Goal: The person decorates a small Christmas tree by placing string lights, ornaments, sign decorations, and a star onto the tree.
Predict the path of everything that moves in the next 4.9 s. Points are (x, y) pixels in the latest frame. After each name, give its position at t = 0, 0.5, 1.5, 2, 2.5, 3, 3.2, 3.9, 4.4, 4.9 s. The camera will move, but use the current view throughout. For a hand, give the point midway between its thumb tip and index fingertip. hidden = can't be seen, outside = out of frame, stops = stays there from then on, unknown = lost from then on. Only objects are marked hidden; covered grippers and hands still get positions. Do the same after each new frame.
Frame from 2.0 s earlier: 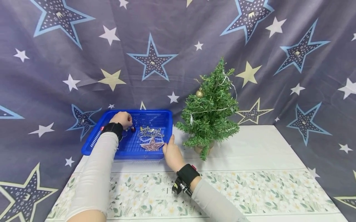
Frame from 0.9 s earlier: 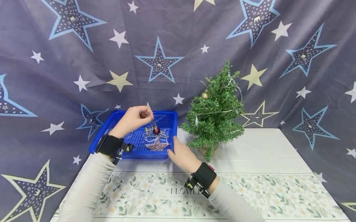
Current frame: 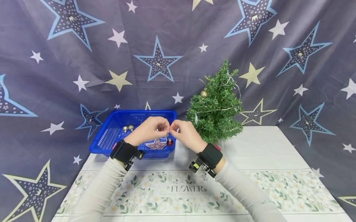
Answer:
dark red ball ornament: (170, 142) (174, 135) (181, 132) (182, 135) stops
left hand: (162, 132) (166, 126) (173, 124) (173, 126) (174, 128) (172, 128) (168, 127) (138, 120) (125, 126) (123, 132)
right hand: (164, 130) (170, 120) (170, 118) (172, 121) (172, 123) (170, 121) (167, 122) (160, 148) (162, 152) (162, 152)

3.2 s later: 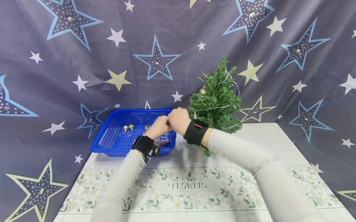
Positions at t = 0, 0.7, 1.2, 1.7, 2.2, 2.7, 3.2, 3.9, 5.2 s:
gold ball ornament: (131, 126) (131, 126) (131, 126) (131, 126) (131, 126) (133, 126) (134, 128) (140, 121) (200, 142)
left hand: (168, 125) (138, 119) (125, 125) (123, 131) (124, 129) (124, 131) (122, 129) (131, 112) (188, 129)
right hand: (166, 121) (160, 147) (162, 150) (162, 150) (162, 150) (162, 151) (162, 151) (162, 144) (190, 132)

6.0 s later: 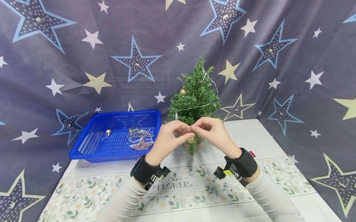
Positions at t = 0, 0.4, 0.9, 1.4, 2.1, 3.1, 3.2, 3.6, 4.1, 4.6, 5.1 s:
gold ball ornament: (191, 139) (201, 135) (218, 119) (220, 109) (218, 107) (216, 109) stops
left hand: (185, 132) (194, 126) (211, 112) (213, 103) (209, 100) (211, 104) (212, 106) (202, 104) (132, 103) (105, 116) (99, 124)
right hand: (185, 128) (199, 125) (215, 110) (217, 101) (212, 97) (212, 101) (212, 101) (214, 99) (174, 137) (142, 155) (143, 152)

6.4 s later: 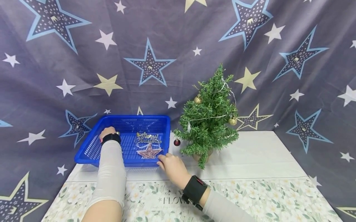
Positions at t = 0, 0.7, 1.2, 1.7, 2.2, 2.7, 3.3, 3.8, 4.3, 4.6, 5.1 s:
gold ball ornament: hidden (119, 133) (114, 128) (125, 123) (151, 124) (189, 158) (220, 174) (230, 174) (223, 157) (219, 155) (216, 156)
left hand: (109, 133) (108, 129) (104, 121) (117, 114) (144, 113) (184, 143) (218, 162) (225, 163) (217, 148) (212, 143) (210, 146)
right hand: (151, 160) (151, 159) (151, 159) (151, 158) (153, 158) (183, 169) (216, 162) (224, 163) (220, 147) (216, 142) (213, 144)

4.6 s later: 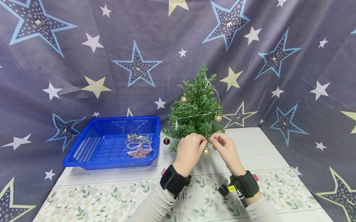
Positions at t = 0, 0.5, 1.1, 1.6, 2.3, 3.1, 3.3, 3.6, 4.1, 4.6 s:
left hand: (199, 140) (198, 142) (196, 142) (198, 145) (190, 144) (135, 132) (137, 136) (136, 140) (138, 140) (133, 138)
right hand: (204, 138) (201, 141) (199, 141) (201, 143) (203, 140) (144, 160) stops

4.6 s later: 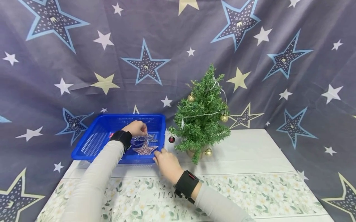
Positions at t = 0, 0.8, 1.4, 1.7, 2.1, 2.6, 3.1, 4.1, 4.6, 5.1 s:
pink glitter star ornament: (145, 149) (144, 145) (147, 144) (147, 140) (152, 147) (151, 132) (156, 128) (169, 134) (167, 129) (165, 132)
left hand: (139, 135) (134, 126) (137, 113) (142, 112) (147, 113) (150, 103) (149, 100) (175, 105) (178, 107) (175, 112)
right hand: (148, 156) (147, 155) (147, 155) (149, 137) (149, 112) (149, 107) (152, 101) (176, 103) (182, 102) (177, 108)

